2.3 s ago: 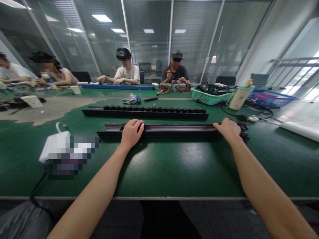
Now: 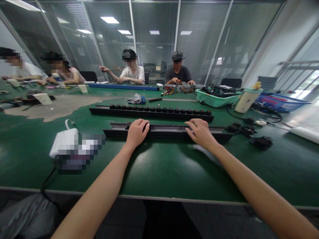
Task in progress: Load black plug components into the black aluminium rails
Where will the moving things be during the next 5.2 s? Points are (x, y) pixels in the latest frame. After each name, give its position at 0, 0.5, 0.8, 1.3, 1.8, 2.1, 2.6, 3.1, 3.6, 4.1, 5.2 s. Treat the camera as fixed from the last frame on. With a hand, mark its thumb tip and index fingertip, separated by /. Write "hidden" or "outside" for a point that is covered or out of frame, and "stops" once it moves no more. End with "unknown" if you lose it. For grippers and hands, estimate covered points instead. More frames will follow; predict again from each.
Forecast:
left hand: (149, 125)/(150, 124) (136, 121)/(139, 121) (138, 124)/(138, 125) (136, 124)/(137, 126) (136, 124)/(137, 127) (136, 124)/(137, 128) (135, 123)/(138, 129) (135, 123)/(138, 127) (136, 123)/(139, 125) stops
right hand: (188, 129)/(185, 124) (176, 139)/(172, 129) (160, 144)/(155, 130) (143, 134)/(137, 126) (146, 134)/(137, 127) (147, 133)/(138, 127) (147, 133)/(139, 127) (149, 133)/(138, 126) (149, 131)/(142, 126) (151, 132)/(142, 126) (155, 131)/(146, 126)

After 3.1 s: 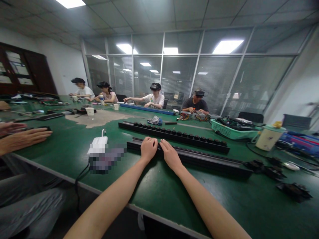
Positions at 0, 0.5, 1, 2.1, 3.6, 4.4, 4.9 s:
black plug module: (159, 145) (160, 145) (161, 145) (162, 146) (164, 146) (167, 147) (168, 147)
right hand: (165, 150)/(158, 143) (166, 148)/(160, 143) (168, 149)/(161, 143) (171, 150)/(164, 144) (168, 147)/(165, 144) (170, 147)/(167, 145) (171, 147)/(167, 145)

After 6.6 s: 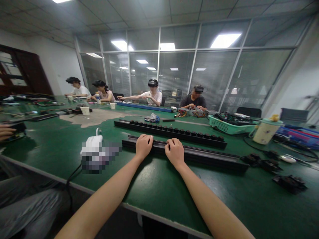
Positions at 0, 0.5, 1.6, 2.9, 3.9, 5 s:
black plug module: (166, 144) (169, 143) hidden hidden hidden (188, 146)
right hand: (169, 144)/(167, 144) (170, 143)/(169, 144) (175, 143)/(173, 144) (177, 143)/(177, 143) (181, 144)/(180, 143) (185, 146)/(184, 142)

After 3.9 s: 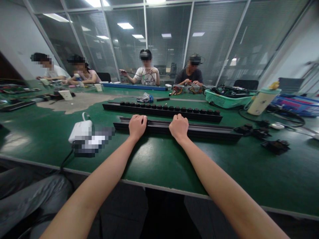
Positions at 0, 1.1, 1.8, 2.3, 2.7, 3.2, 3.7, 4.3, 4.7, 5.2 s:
black plug module: hidden (182, 122) (184, 124) (186, 123) (186, 124) (188, 123) (189, 124) (191, 124) (192, 124) (195, 124)
right hand: (175, 121)/(174, 120) (179, 123)/(179, 118) (181, 131)/(178, 125) (182, 129)/(180, 125) (183, 129)/(180, 125) (185, 129)/(182, 125) (186, 128)/(183, 125) (187, 127)/(187, 129) (188, 127)/(189, 131) (192, 126)/(193, 130)

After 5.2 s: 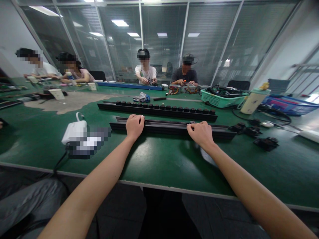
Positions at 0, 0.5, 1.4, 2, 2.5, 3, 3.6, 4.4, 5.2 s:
black plug module: (192, 123) (194, 123) (195, 124) (198, 123) (199, 123) (201, 123) (202, 123) (203, 123) (207, 123)
right hand: (190, 125)/(190, 130) (190, 125)/(188, 123) (193, 124)/(192, 122) (193, 123)/(192, 122) (195, 123)/(195, 123) (195, 125)/(197, 124) (198, 124)/(200, 124) (200, 124)/(200, 124) (205, 124)/(205, 124)

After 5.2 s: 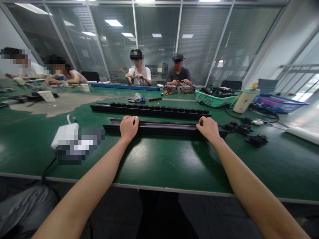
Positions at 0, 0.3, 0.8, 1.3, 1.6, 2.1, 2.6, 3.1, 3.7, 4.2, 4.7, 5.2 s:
black plug module: (201, 123) (201, 123) (204, 123) (204, 122) (206, 121) (210, 123) (213, 122) (215, 122) (218, 123) (220, 123) stops
right hand: (199, 124)/(199, 124) (200, 124)/(200, 123) (202, 124)/(203, 124) (203, 123)/(203, 123) (203, 125)/(203, 125) (203, 124)/(207, 123) (207, 122)/(210, 124) (209, 122)/(212, 125) (212, 123)/(215, 125) (215, 123)/(217, 125) stops

